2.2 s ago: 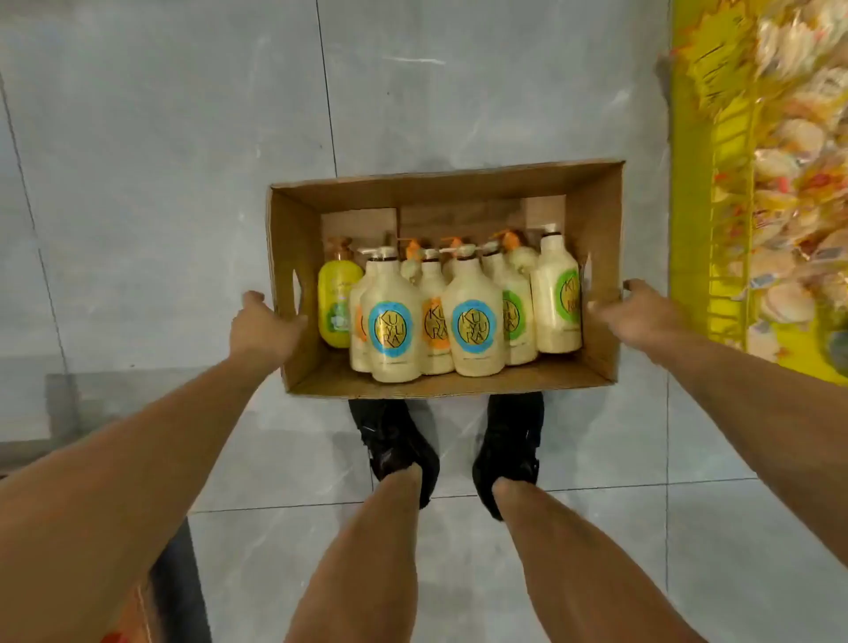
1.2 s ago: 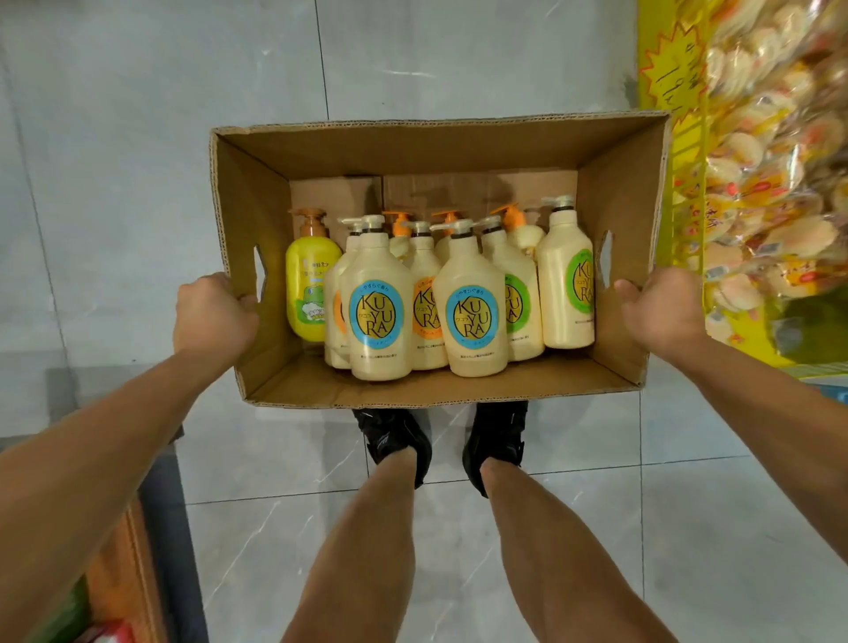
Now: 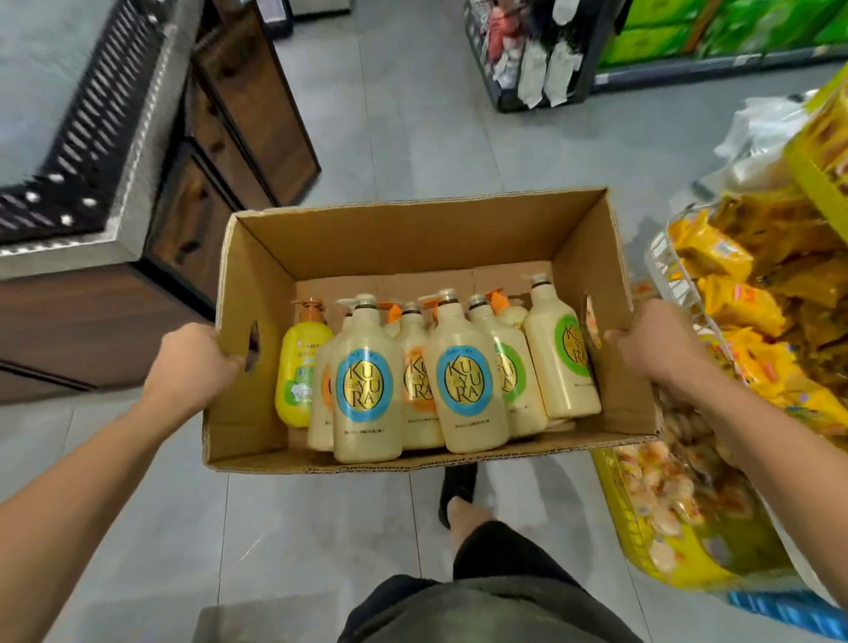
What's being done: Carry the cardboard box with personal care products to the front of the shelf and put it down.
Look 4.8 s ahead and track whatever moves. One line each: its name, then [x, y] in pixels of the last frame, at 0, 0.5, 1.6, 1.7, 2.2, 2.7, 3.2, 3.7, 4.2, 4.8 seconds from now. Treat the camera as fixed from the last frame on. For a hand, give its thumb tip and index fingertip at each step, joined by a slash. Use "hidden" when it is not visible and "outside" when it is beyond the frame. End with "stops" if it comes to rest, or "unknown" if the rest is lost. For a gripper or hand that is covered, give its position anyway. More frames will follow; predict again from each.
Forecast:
open cardboard box: [427, 334] [411, 159] outside outside outside outside outside outside outside outside
cream pump bottle with blue label: [366, 384] [360, 183] outside outside outside outside outside outside outside outside
cream pump bottle with blue label: [465, 378] [442, 183] outside outside outside outside outside outside outside outside
cream pump bottle with orange label: [326, 384] [324, 181] outside outside outside outside outside outside outside outside
cream pump bottle with orange label: [417, 379] [402, 179] outside outside outside outside outside outside outside outside
cream pump bottle with green label: [514, 371] [481, 177] outside outside outside outside outside outside outside outside
cream pump bottle with green label: [562, 351] [520, 152] outside outside outside outside outside outside outside outside
left hand: [238, 354]/[226, 372] [247, 170]/[240, 175] outside outside outside outside outside outside outside outside
right hand: [609, 329]/[632, 338] [564, 149]/[576, 157] outside outside outside outside outside outside outside outside

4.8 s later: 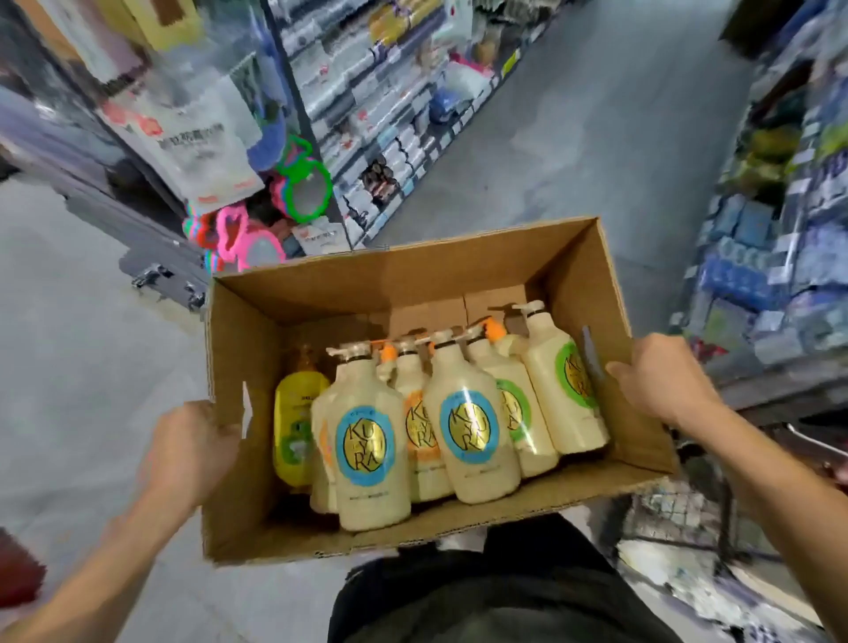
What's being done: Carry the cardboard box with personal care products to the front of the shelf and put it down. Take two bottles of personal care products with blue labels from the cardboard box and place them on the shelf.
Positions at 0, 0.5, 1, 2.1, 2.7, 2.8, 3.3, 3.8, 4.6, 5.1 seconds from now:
open cardboard box: [427, 391] [493, 232] [547, 124] [666, 78] [653, 163] [647, 173] [635, 196] [644, 196] stops
cream pump bottle with blue label: [367, 443] [453, 218] [522, 83] [669, 21] [660, 110] [653, 122] [643, 152] [650, 142] [645, 156] [701, 72]
cream pump bottle with blue label: [469, 423] [535, 221] [585, 82] [693, 39] [661, 127] [653, 139] [638, 168] [644, 162] [639, 174] [702, 94]
cream pump bottle with orange label: [326, 440] [421, 211] [497, 77] [667, 11] [664, 104] [657, 117] [644, 146] stops
cream pump bottle with orange label: [420, 424] [486, 241] [544, 116] [665, 58] [649, 140] [642, 150] [629, 176] stops
cream pump bottle with green label: [518, 406] [568, 249] [610, 124] [688, 85] [648, 162] [640, 172] [624, 198] stops
cream pump bottle with green label: [563, 382] [612, 246] [646, 124] [704, 103] [651, 180] [642, 189] [625, 213] stops
left hand: [225, 430]/[219, 440] [368, 168]/[357, 172] [462, 44]/[452, 42] outside [669, 88]/[664, 88] [662, 102]/[658, 102] [654, 133]/[651, 132] [659, 131]/[672, 131] [629, 166]/[636, 156] [686, 86]/[693, 83]
right hand: [614, 364]/[638, 379] [657, 226]/[665, 239] [685, 98]/[692, 102] [730, 87]/[723, 98] [664, 164]/[654, 169] [653, 176]/[649, 174] [634, 202]/[627, 201] [645, 174]/[656, 179] [625, 173]/[629, 190] [689, 96]/[691, 121]

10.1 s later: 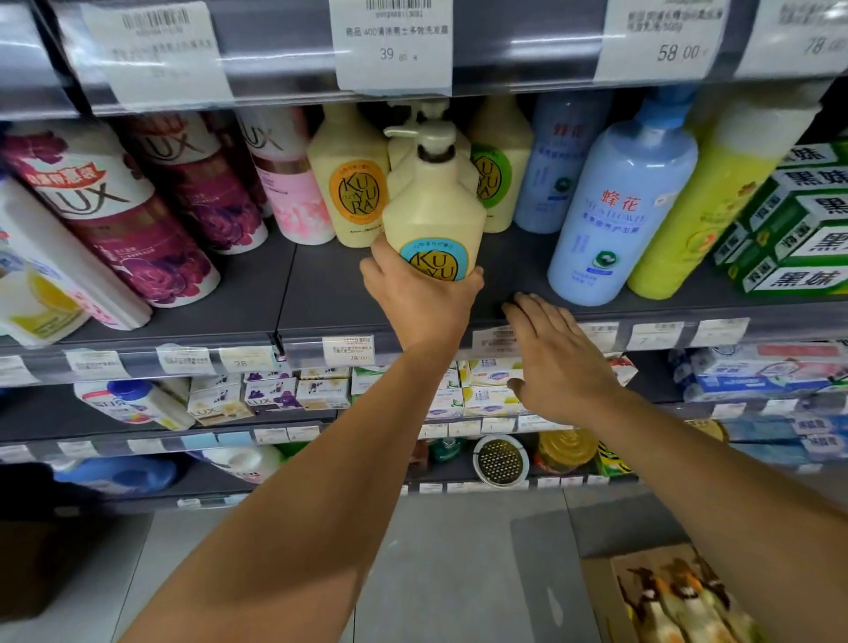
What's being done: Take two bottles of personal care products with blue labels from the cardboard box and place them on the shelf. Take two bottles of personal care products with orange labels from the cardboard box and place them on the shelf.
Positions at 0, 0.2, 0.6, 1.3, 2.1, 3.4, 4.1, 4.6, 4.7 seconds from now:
cream pump bottle with blue label: [433, 228] [430, 229] [430, 230] [432, 248] stops
cream pump bottle with orange label: hidden hidden hidden hidden outside outside outside [817, 623] outside
cream pump bottle with orange label: hidden hidden hidden hidden outside outside [725, 642] outside outside
left hand: [485, 267]/[398, 237] [483, 267]/[396, 238] [482, 273]/[396, 245] [475, 404]/[468, 367] outside outside/[670, 642] outside outside/[821, 613] outside
right hand: [511, 379]/[505, 300] [510, 378]/[505, 298] [509, 377]/[504, 298] [584, 410]/[568, 363] outside outside/[737, 634] outside/[741, 635] outside outside

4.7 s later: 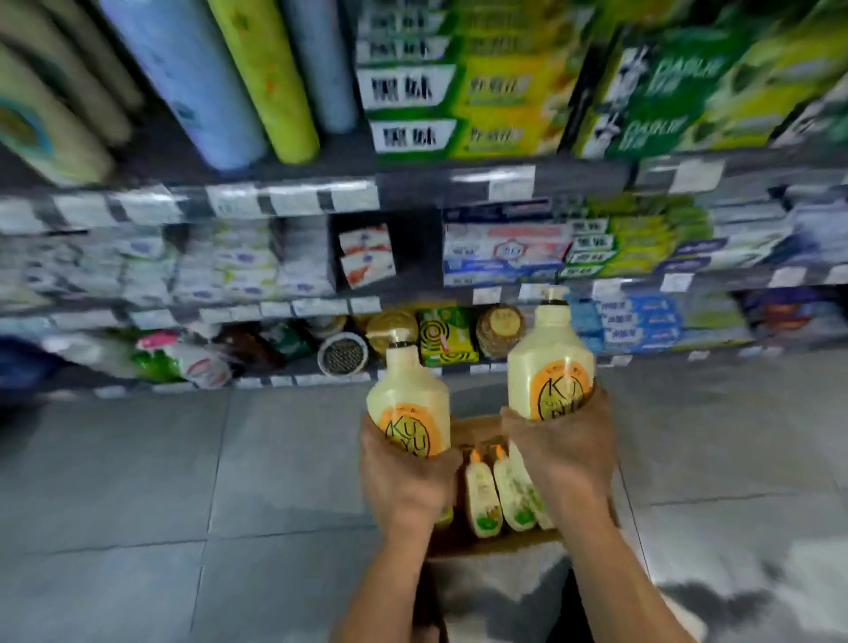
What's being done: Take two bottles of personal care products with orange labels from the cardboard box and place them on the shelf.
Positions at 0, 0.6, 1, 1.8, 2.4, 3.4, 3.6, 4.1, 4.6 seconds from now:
cream pump bottle with orange label: [409, 427] hidden hidden hidden outside outside outside outside outside
cream pump bottle with orange label: [551, 387] hidden hidden hidden outside outside outside outside outside

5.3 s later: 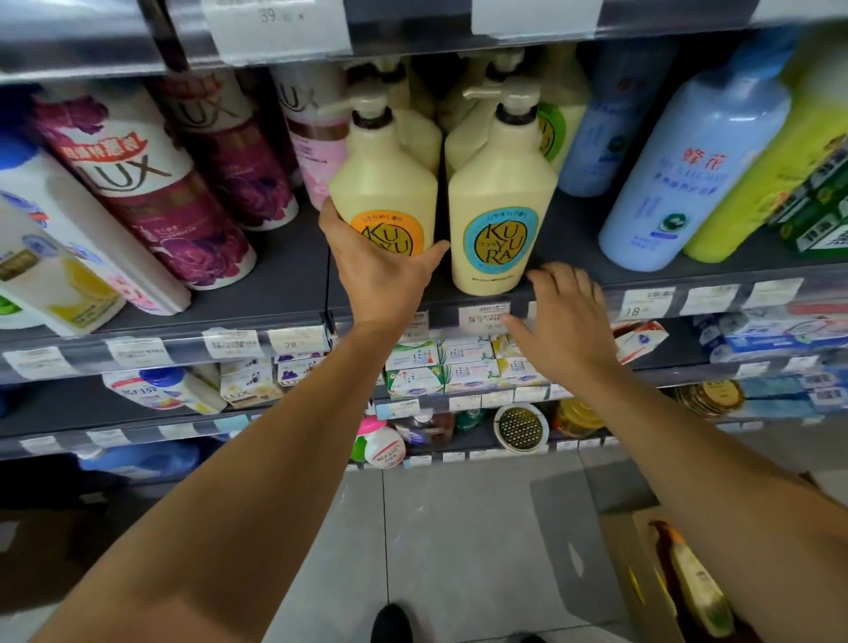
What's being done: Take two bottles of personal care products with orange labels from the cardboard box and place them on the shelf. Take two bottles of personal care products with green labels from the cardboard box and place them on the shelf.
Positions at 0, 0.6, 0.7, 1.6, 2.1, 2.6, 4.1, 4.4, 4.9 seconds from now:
cream pump bottle with blue label: [501, 202] [501, 202] [501, 202] [499, 201] [486, 211] [486, 211] hidden hidden hidden
cream pump bottle with orange label: [384, 202] [388, 201] [387, 202] [388, 205] [400, 216] hidden hidden hidden hidden
left hand: [451, 239]/[342, 191] [413, 273]/[374, 226] [414, 278]/[373, 229] [412, 292]/[379, 245] [547, 531]/[533, 500] outside [841, 605]/[813, 595] [790, 573]/[756, 570] [796, 569]/[758, 581]
right hand: [507, 314]/[532, 275] [499, 313]/[530, 265] [487, 291]/[524, 244] [475, 287]/[515, 242] [653, 527]/[655, 496] outside outside [814, 560]/[809, 557] [813, 576]/[807, 558]

